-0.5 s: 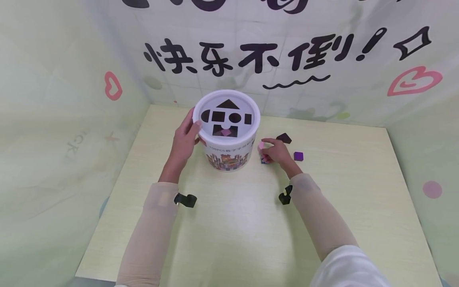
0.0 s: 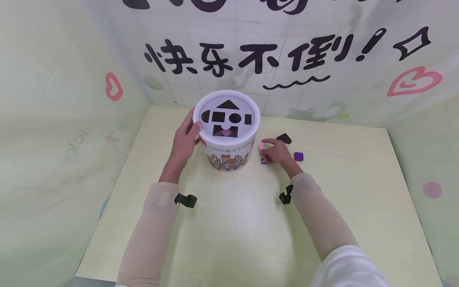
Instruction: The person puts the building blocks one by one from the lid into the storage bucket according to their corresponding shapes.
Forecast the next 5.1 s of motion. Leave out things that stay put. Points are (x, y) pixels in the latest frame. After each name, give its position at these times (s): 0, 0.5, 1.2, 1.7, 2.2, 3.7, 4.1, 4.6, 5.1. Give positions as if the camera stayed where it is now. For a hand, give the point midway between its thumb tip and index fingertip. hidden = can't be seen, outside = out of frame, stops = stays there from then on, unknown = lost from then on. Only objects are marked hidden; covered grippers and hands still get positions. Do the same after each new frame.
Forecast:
pink semicircle block: (261, 147) (263, 144) (266, 135) (269, 125) (269, 118) (248, 109) (237, 109) (220, 111) (209, 114)
right hand: (254, 146) (256, 143) (258, 134) (261, 124) (260, 118) (239, 110) (228, 111) (212, 114) (202, 115)

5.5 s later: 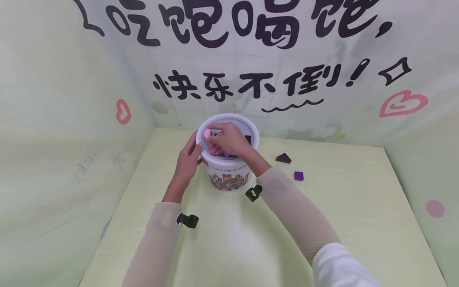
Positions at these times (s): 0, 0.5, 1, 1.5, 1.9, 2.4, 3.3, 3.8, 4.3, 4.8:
right hand: (200, 134) (200, 133) (206, 131) (214, 131) (227, 129) (241, 130) (257, 138) (258, 150) (260, 161) (261, 169)

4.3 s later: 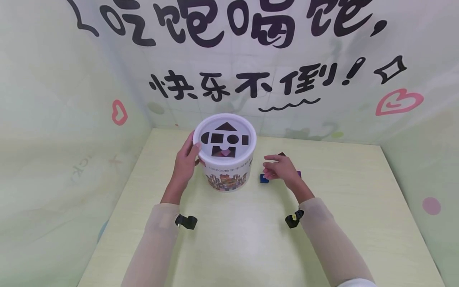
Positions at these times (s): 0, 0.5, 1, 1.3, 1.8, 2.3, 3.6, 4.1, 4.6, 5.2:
blue cube block: (264, 179) (264, 179) (264, 179) (264, 178) (264, 177) (266, 167) (267, 141) (264, 135) (255, 132) (241, 131)
right hand: (257, 161) (259, 168) (259, 176) (258, 178) (258, 177) (260, 167) (261, 142) (258, 135) (249, 134) (234, 132)

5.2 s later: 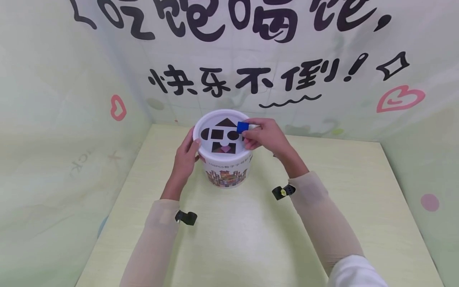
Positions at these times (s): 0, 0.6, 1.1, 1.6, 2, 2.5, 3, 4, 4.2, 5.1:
blue cube block: (242, 128) (225, 130) (221, 128) (217, 130) (216, 132) (216, 133) hidden hidden hidden hidden
right hand: (235, 129) (218, 132) (213, 130) (209, 132) (209, 133) (208, 134) (209, 134) (225, 127) (231, 125) (258, 129)

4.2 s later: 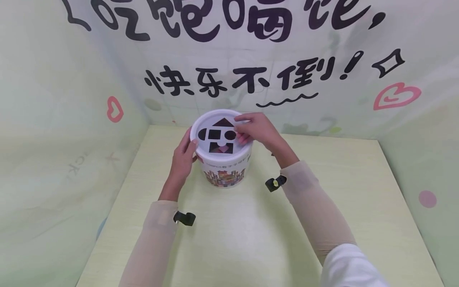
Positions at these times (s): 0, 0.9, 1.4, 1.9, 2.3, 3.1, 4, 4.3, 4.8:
dark brown triangle block: (278, 153) (278, 153) (278, 153) (278, 153) (278, 153) (276, 154) (274, 149) (273, 147) (273, 141)
right hand: (227, 124) (255, 128) (265, 136) (270, 141) (271, 148) (271, 154) (270, 151) (270, 148) (270, 143)

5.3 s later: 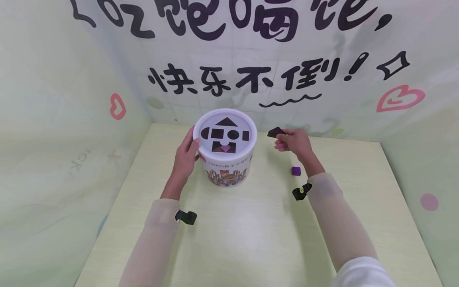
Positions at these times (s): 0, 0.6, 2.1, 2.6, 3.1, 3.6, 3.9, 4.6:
dark brown triangle block: (275, 132) (272, 123) (239, 116) (232, 116) (227, 118) (225, 118) stops
right hand: (270, 135) (267, 125) (234, 120) (226, 120) (221, 120) stops

